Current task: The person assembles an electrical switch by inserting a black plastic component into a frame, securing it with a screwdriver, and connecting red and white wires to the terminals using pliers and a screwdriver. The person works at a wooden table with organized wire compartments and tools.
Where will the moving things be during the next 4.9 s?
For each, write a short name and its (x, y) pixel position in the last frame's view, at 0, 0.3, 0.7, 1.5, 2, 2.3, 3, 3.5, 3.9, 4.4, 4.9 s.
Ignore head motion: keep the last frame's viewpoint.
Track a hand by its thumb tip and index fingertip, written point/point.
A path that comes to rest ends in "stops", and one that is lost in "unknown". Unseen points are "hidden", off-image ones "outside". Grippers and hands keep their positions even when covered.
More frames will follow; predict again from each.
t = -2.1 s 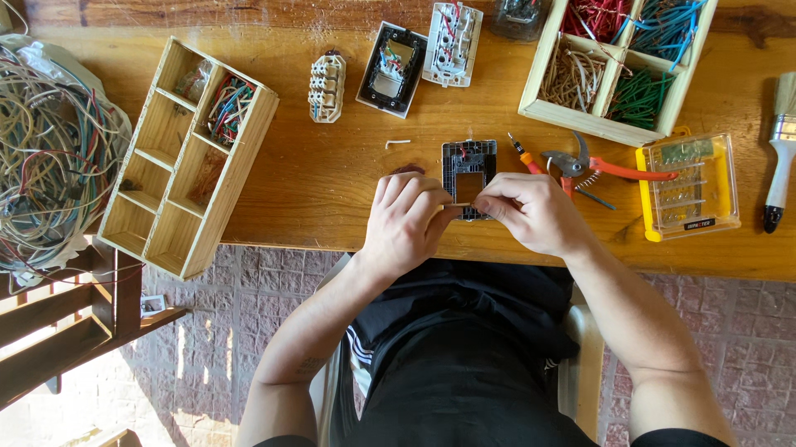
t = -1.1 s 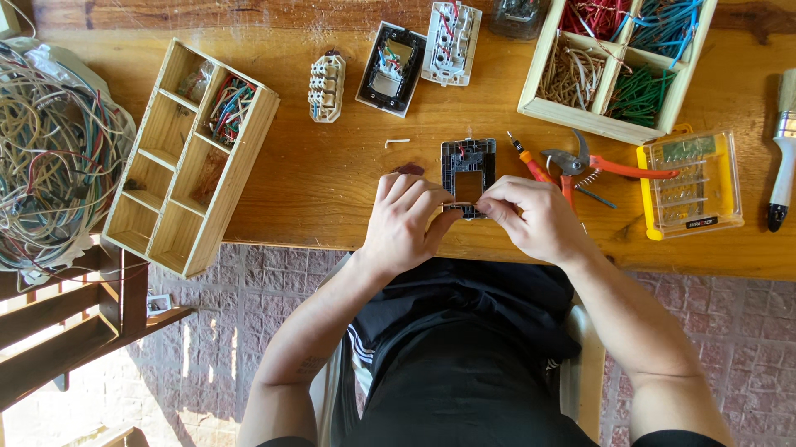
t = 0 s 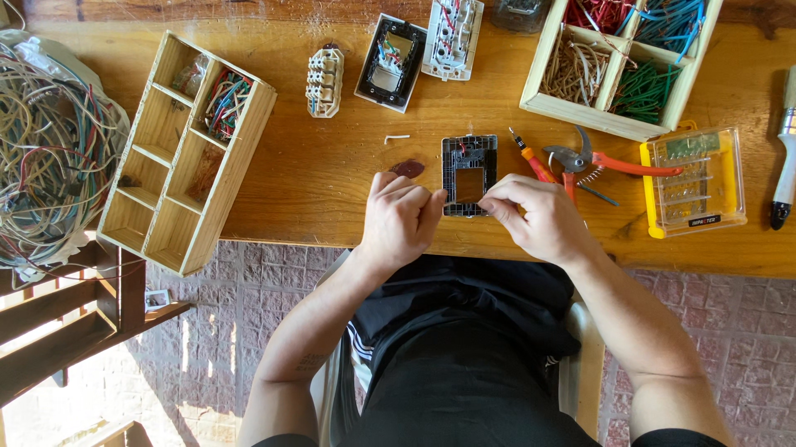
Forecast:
short white wire piece: (478, 206) (475, 206) (470, 206) (497, 164) (478, 158) (475, 159) (465, 163) (464, 168) stops
red and orange screwdriver: (530, 156) (530, 156) (530, 156) (530, 156) (530, 156) (530, 156) (530, 156) (530, 156) (530, 156) (526, 161) (525, 193)
left hand: (441, 193)/(421, 217) (436, 192)/(417, 215) (469, 206)/(447, 220) (464, 222)/(455, 144) (466, 211)/(453, 146) (468, 214)/(452, 148) (468, 214)/(453, 150) (467, 215)/(454, 151) (470, 222)/(442, 153) (450, 196)/(442, 155) (452, 201)/(447, 159)
right hand: (484, 196)/(483, 204) (499, 193)/(509, 214) (471, 214)/(468, 200) (497, 163)/(504, 159) (480, 157)/(484, 154) (475, 157)/(480, 154) (470, 160)/(468, 162) (469, 163)/(467, 161) (507, 162)/(516, 149) (530, 173)/(542, 161) (527, 200)/(537, 188)

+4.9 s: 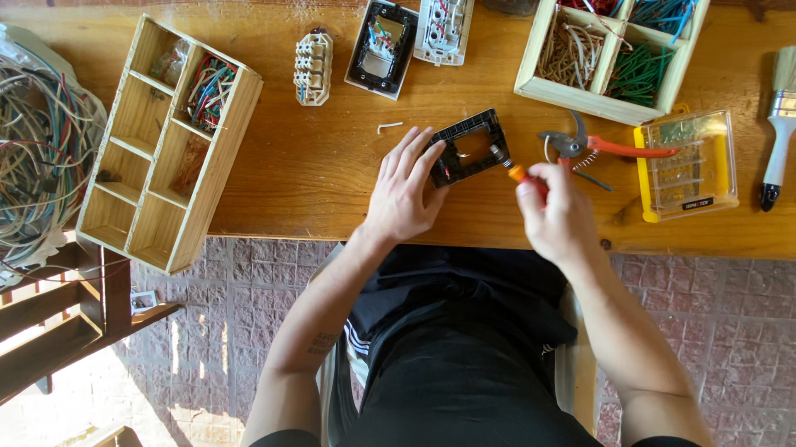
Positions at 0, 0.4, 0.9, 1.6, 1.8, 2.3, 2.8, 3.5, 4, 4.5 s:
red and orange screwdriver: (522, 176) (502, 183) (499, 176) (500, 156) (493, 146) (493, 146) (495, 146) (497, 156) stops
left hand: (447, 187)/(442, 143) (451, 184)/(450, 141) (453, 185)/(448, 142) (462, 179)/(448, 141) stops
right hand: (523, 185)/(533, 172) (488, 191)/(498, 181) (490, 187)/(497, 176) (492, 185)/(505, 174) (497, 180)/(500, 177) (488, 185)/(508, 171) (483, 184)/(494, 182) (486, 189)/(503, 178) (485, 182)/(491, 188) (482, 182)/(493, 182)

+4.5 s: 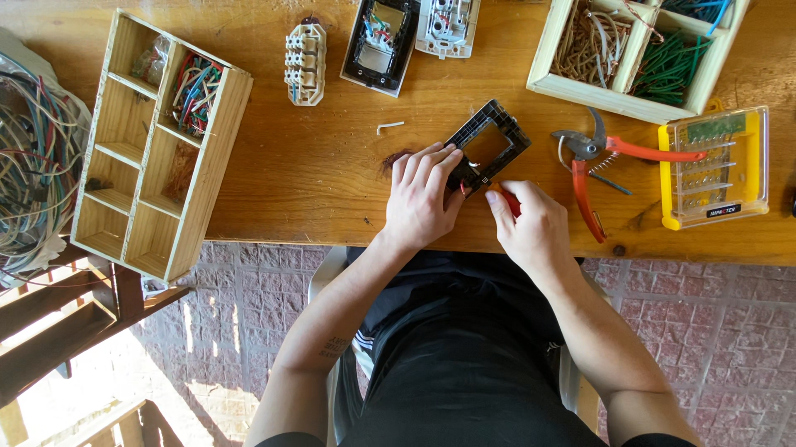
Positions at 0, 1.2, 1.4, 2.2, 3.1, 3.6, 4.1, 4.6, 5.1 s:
right hand: (490, 190)/(502, 189) (506, 197)/(517, 187) (510, 197)/(512, 191) (493, 198)/(510, 187) (487, 197)/(504, 180) (486, 187)/(489, 185) (490, 181)/(486, 204) (482, 176)/(490, 219) (484, 189)/(487, 183)

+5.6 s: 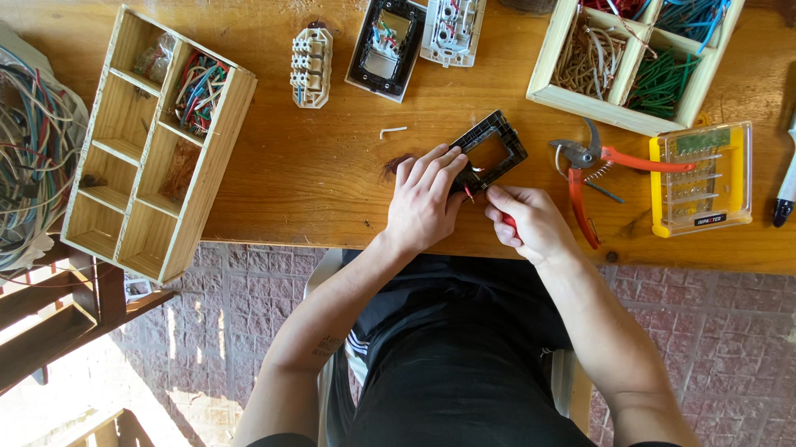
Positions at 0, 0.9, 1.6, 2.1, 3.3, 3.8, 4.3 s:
black plastic switch frame: (484, 153) (470, 180) (473, 166) (471, 168) (471, 168) (471, 165) (456, 173)
red and orange screwdriver: (504, 214) (549, 202) (522, 189) stops
orange-handled cutting pliers: (593, 159) (593, 159) (593, 159) (655, 184) (696, 213) (637, 226) (617, 220)
short blue wire piece: (603, 192) (603, 192) (603, 192) (603, 192) (611, 178) (572, 160) (572, 160)
left hand: (465, 196)/(464, 158) (446, 193)/(441, 152) (474, 186)/(457, 148) (513, 221)/(518, 224) (592, 179)/(589, 177) (485, 215)/(487, 205) (466, 215)/(449, 187)
right hand: (489, 190)/(492, 215) (543, 205)/(549, 186) (546, 222)/(630, 142) (632, 217)/(682, 178) (723, 232)/(698, 209) (627, 243)/(621, 199) (602, 238)/(605, 193)

